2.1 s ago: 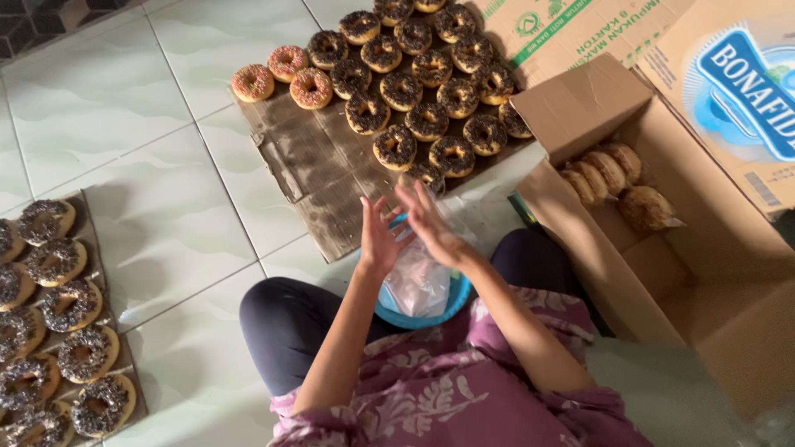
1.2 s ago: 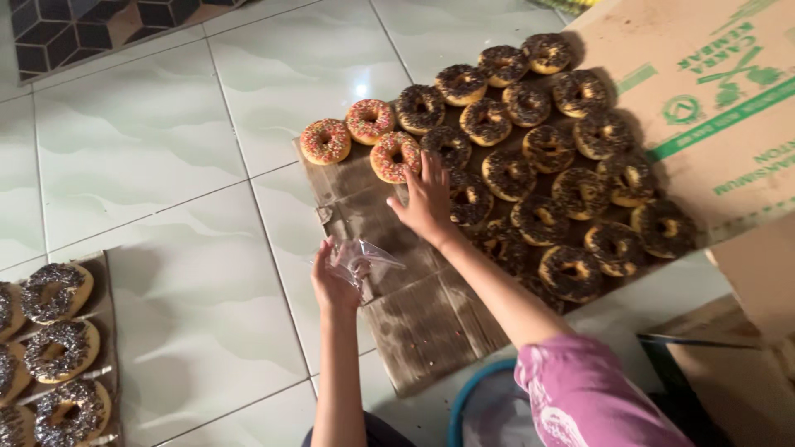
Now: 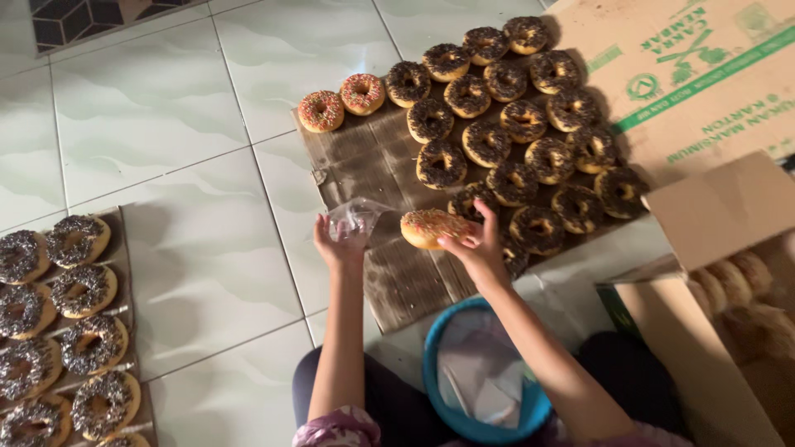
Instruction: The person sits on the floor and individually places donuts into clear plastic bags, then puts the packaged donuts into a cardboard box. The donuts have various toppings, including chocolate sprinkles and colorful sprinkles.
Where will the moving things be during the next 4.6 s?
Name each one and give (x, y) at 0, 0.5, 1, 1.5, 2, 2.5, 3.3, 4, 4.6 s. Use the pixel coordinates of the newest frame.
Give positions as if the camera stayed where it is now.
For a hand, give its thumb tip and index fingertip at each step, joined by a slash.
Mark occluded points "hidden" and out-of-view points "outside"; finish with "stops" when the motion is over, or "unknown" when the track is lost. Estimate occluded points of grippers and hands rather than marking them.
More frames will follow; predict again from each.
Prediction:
donut with colorful sprinkles: (434, 228) (494, 274) (506, 299) (471, 284) (500, 296) (503, 312) (515, 335) (577, 396) (607, 403)
clear plastic bag: (353, 223) (515, 316) (552, 365) (535, 370) (569, 408) (568, 411) (559, 398) (622, 433) outside
left hand: (318, 218)/(327, 214) (432, 255)/(411, 224) (459, 268)/(450, 241) (459, 279)/(465, 261) (442, 277)/(471, 263) (444, 268)/(480, 255) (431, 264)/(480, 255) (493, 286)/(499, 288) (506, 298)/(497, 299)
right hand: (442, 239)/(475, 202) (489, 294)/(553, 249) (500, 328)/(575, 285) (531, 327)/(558, 294) (514, 338)/(520, 343) (487, 380)/(490, 372) (512, 341)/(515, 335) (572, 304)/(561, 303) (580, 298)/(572, 287)

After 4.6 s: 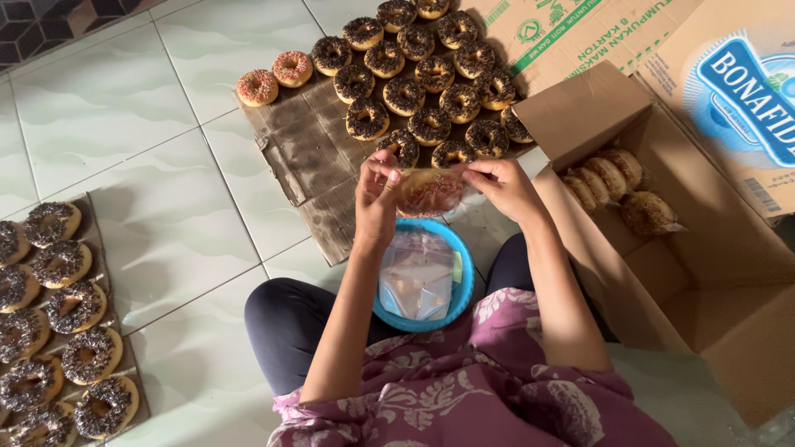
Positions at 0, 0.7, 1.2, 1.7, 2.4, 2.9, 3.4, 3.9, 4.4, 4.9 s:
donut with colorful sprinkles: (430, 192) (419, 187) (530, 139) (619, 210) (626, 222) stops
clear plastic bag: (430, 190) (422, 182) (533, 134) (620, 210) (628, 222) stops
clear plastic bag: hidden hidden hidden hidden hidden hidden hidden (419, 239) (416, 205) (415, 222)
left hand: (396, 173)/(390, 176) (370, 161)/(392, 167) (454, 168)/(454, 173) (416, 282)/(409, 268) (418, 255)/(418, 252) (412, 246)/(407, 241) (417, 245)/(411, 241) (416, 232)/(417, 231) (388, 213)/(391, 213) (410, 216)/(414, 206)
right hand: (463, 178)/(458, 171) (490, 141)/(487, 145) (531, 154)/(538, 145) (631, 205)/(635, 200) (602, 185)/(598, 180) (573, 166)/(575, 167) (655, 188)/(664, 198) (604, 179)/(606, 177) (453, 204)/(437, 209) (433, 217)/(435, 211)

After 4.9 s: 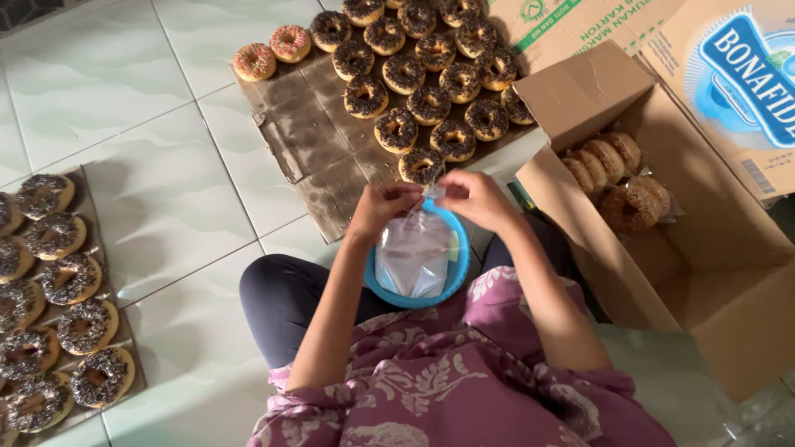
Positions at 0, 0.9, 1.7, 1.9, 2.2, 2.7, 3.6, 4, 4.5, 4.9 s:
clear plastic bag: (420, 202) (415, 216) (415, 203) (418, 194) (416, 199) (420, 227) (409, 221) (424, 193) (381, 177) (316, 146)
left hand: (415, 196)/(419, 187) (410, 189)/(413, 193) (407, 178)/(410, 185) (409, 180)/(411, 183) (408, 178)/(400, 158) (411, 180)/(411, 196) (423, 190)/(417, 185) (433, 201)/(414, 192) (369, 161)/(376, 154) (273, 140)/(283, 141)
right hand: (438, 198)/(440, 192) (406, 221)/(418, 197) (428, 189)/(442, 178) (426, 199)/(439, 173) (440, 198)/(431, 193) (437, 203)/(438, 204) (388, 251)/(415, 242) (395, 214)/(401, 172) (353, 223)/(359, 164) (331, 131)/(337, 103)

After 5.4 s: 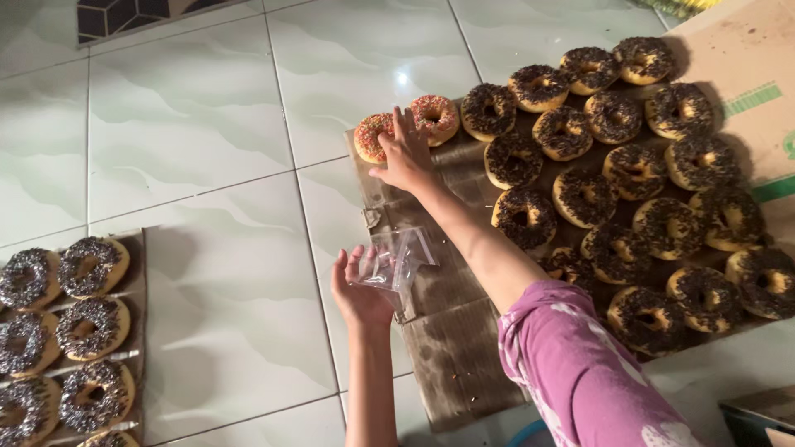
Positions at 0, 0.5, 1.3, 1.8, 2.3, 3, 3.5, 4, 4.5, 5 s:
donut with colorful sprinkles: (376, 138) (448, 218) (423, 236) (537, 335) outside (549, 438) outside (585, 438) (549, 440) outside
clear plastic bag: (394, 260) (382, 256) (389, 259) (425, 268) (570, 443) (558, 440) outside outside (539, 445) outside
left hand: (338, 254)/(357, 250) (334, 254)/(351, 251) (339, 257)/(360, 250) (364, 263)/(382, 259) (525, 418)/(499, 348) (560, 441)/(530, 389) (520, 415)/(576, 405) (524, 413)/(550, 383) (469, 417)/(539, 385) (505, 404)/(580, 401)
right hand: (369, 173)/(380, 135) (455, 255)/(476, 210) (414, 266)/(457, 210) (536, 361)/(610, 295) outside outside outside outside outside outside

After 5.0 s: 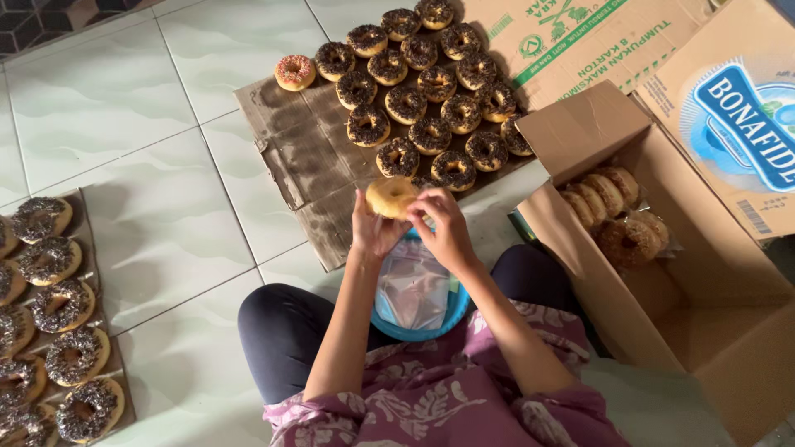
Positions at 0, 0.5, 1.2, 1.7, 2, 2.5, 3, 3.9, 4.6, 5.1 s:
donut with colorful sprinkles: (394, 197) (430, 222) (420, 210) (428, 205) (441, 206) (411, 189) (613, 172) (610, 233) (615, 246) (615, 246)
clear plastic bag: (396, 204) (429, 210) (421, 201) (428, 203) (441, 205) (413, 184) (617, 168) (612, 233) (616, 247) (616, 247)
clear plastic bag: hidden hidden hidden hidden hidden hidden hidden hidden (417, 256) (427, 226)
left hand: (355, 189)/(398, 180) (397, 198)/(405, 194) (383, 179)/(386, 184) (386, 182)/(385, 190) (404, 186)/(415, 177) (364, 169)/(386, 167) (434, 197)/(436, 205) (428, 269)/(419, 250) (417, 234)/(406, 236) (404, 224)/(407, 211)
right hand: (411, 216)/(416, 212) (449, 187)/(451, 192) (456, 198)/(452, 194) (464, 183)/(467, 187) (471, 167)/(468, 177) (514, 177)/(482, 192) (607, 175)/(636, 177) (633, 217)/(636, 214) (462, 226)/(470, 198) (468, 195)/(470, 175)

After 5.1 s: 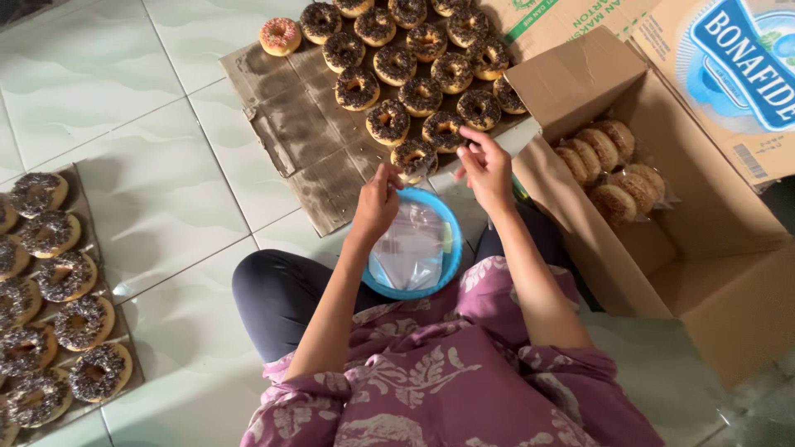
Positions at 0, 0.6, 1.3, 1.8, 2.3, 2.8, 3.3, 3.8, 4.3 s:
donut with colorful sprinkles: (280, 36) (280, 36) (280, 36) (280, 36) (280, 36) (288, 42) (291, 68) (353, 111) (385, 143)
clear plastic bag: (420, 186) (426, 217) (400, 200) (371, 165) (302, 134) (298, 139) (284, 141) (298, 130) (383, 146)
left hand: (396, 185)/(399, 171) (405, 169)/(410, 173) (387, 181)/(411, 178) (362, 147)/(374, 138) (264, 129)/(278, 124) (264, 129)/(278, 123) (253, 135)/(268, 132) (256, 131)/(274, 126) (342, 146)/(343, 123)
right hand: (461, 152)/(463, 132) (442, 172)/(439, 190) (399, 195)/(357, 209) (349, 211)/(355, 153) (319, 79)/(324, 58) (302, 65)/(296, 46) (292, 101)/(315, 52) (355, 123)/(382, 98) (377, 166)/(426, 115)

